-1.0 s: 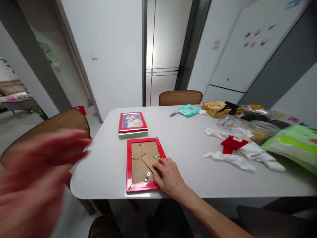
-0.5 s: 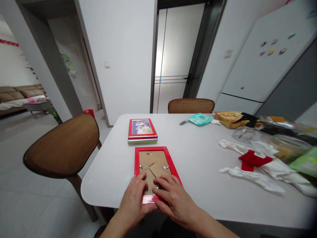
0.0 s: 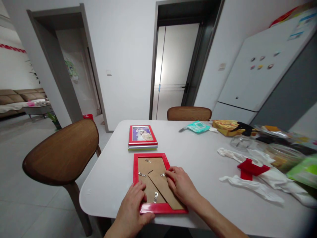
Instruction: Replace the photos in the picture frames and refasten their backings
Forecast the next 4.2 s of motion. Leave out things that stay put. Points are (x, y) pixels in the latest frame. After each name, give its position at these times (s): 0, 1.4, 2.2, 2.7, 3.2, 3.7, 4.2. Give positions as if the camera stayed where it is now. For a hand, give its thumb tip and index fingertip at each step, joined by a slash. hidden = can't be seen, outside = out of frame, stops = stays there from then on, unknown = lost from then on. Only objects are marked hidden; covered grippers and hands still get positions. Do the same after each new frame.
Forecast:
red frame with red-dress couple photo: (156, 182) (157, 182) (154, 184) (154, 185) (157, 187) (164, 167) (193, 157)
left hand: (150, 217)/(147, 205) (152, 210)/(145, 202) (147, 220)/(145, 209) (147, 223)/(145, 208) (153, 213)/(150, 203) unknown
right hand: (169, 178)/(164, 175) (171, 176)/(170, 177) (143, 174)/(142, 177) (147, 161)/(148, 164) (161, 153)/(161, 155) (178, 170)/(171, 162) (200, 151)/(198, 152)

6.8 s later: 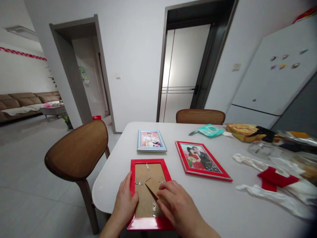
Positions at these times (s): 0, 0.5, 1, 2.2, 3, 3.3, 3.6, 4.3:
red picture frame: (151, 192) (153, 192) (152, 192) (157, 189) (159, 190) (163, 195) (160, 191) (166, 188)
brown backing board with stand: (151, 190) (153, 189) (151, 189) (157, 185) (157, 187) (148, 181) (117, 184) (117, 187)
left hand: (133, 191)/(131, 172) (134, 191)/(131, 173) (134, 191)/(131, 173) (140, 188)/(137, 171) (142, 186)/(138, 172) (136, 174)/(136, 173) (108, 177)/(108, 179) (171, 202)/(162, 175)
right hand: (158, 202)/(155, 202) (166, 180)/(163, 183) (141, 182)/(141, 185) (165, 209)/(156, 209) (164, 192)/(160, 182) (156, 184)/(154, 175) (171, 180)/(172, 170) (176, 174)/(179, 163)

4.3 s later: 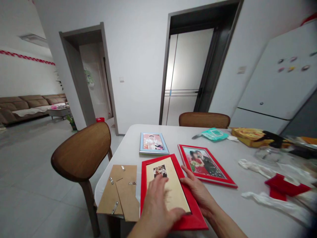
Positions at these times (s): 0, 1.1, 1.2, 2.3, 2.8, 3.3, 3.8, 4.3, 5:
brown backing board with stand: (120, 191) (120, 191) (120, 191) (120, 191) (120, 191) (120, 191) (118, 188) (165, 189) (167, 185)
purple wedding photo with cream back: (165, 186) (147, 188) (148, 188) (173, 187) (172, 187) (171, 189) (171, 189) hidden hidden
left hand: (173, 205)/(164, 178) (129, 203)/(130, 188) (133, 205)/(134, 188) (155, 196)/(145, 178) (163, 228)/(164, 201) (168, 233)/(165, 204) (106, 213)/(111, 195) (159, 219)/(158, 197) (160, 225)/(159, 214)
right hand: (178, 177)/(182, 166) (185, 181)/(186, 174) (182, 180)/(182, 174) (180, 180)/(175, 169) (180, 177)/(173, 168) (179, 179)/(179, 175) (124, 210)/(126, 192) (183, 210)/(174, 192) (178, 208)/(171, 199)

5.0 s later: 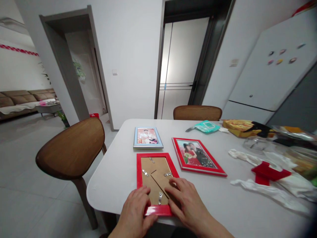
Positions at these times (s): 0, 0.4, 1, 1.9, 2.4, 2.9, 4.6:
brown backing board with stand: (157, 180) (155, 178) (156, 179) (151, 181) (150, 184) (150, 181) hidden
left hand: (152, 218)/(152, 207) (150, 217)/(150, 205) (148, 216)/(148, 203) (147, 221)/(147, 205) (150, 226)/(148, 209) (148, 226)/(147, 210) (176, 193)/(163, 174)
right hand: (170, 200)/(163, 192) (162, 213)/(156, 206) (171, 176)/(166, 176) (147, 175)/(140, 175) (142, 173)/(140, 173) (143, 172)/(143, 174) unknown

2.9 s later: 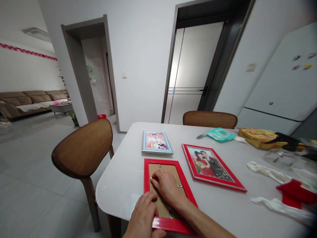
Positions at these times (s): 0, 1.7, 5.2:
red picture frame: (167, 193) hidden (208, 172)
light blue picture frame: (157, 141) (157, 141) (148, 194)
left hand: outside/(159, 221) (195, 207)/(180, 184) (131, 208)/(128, 183)

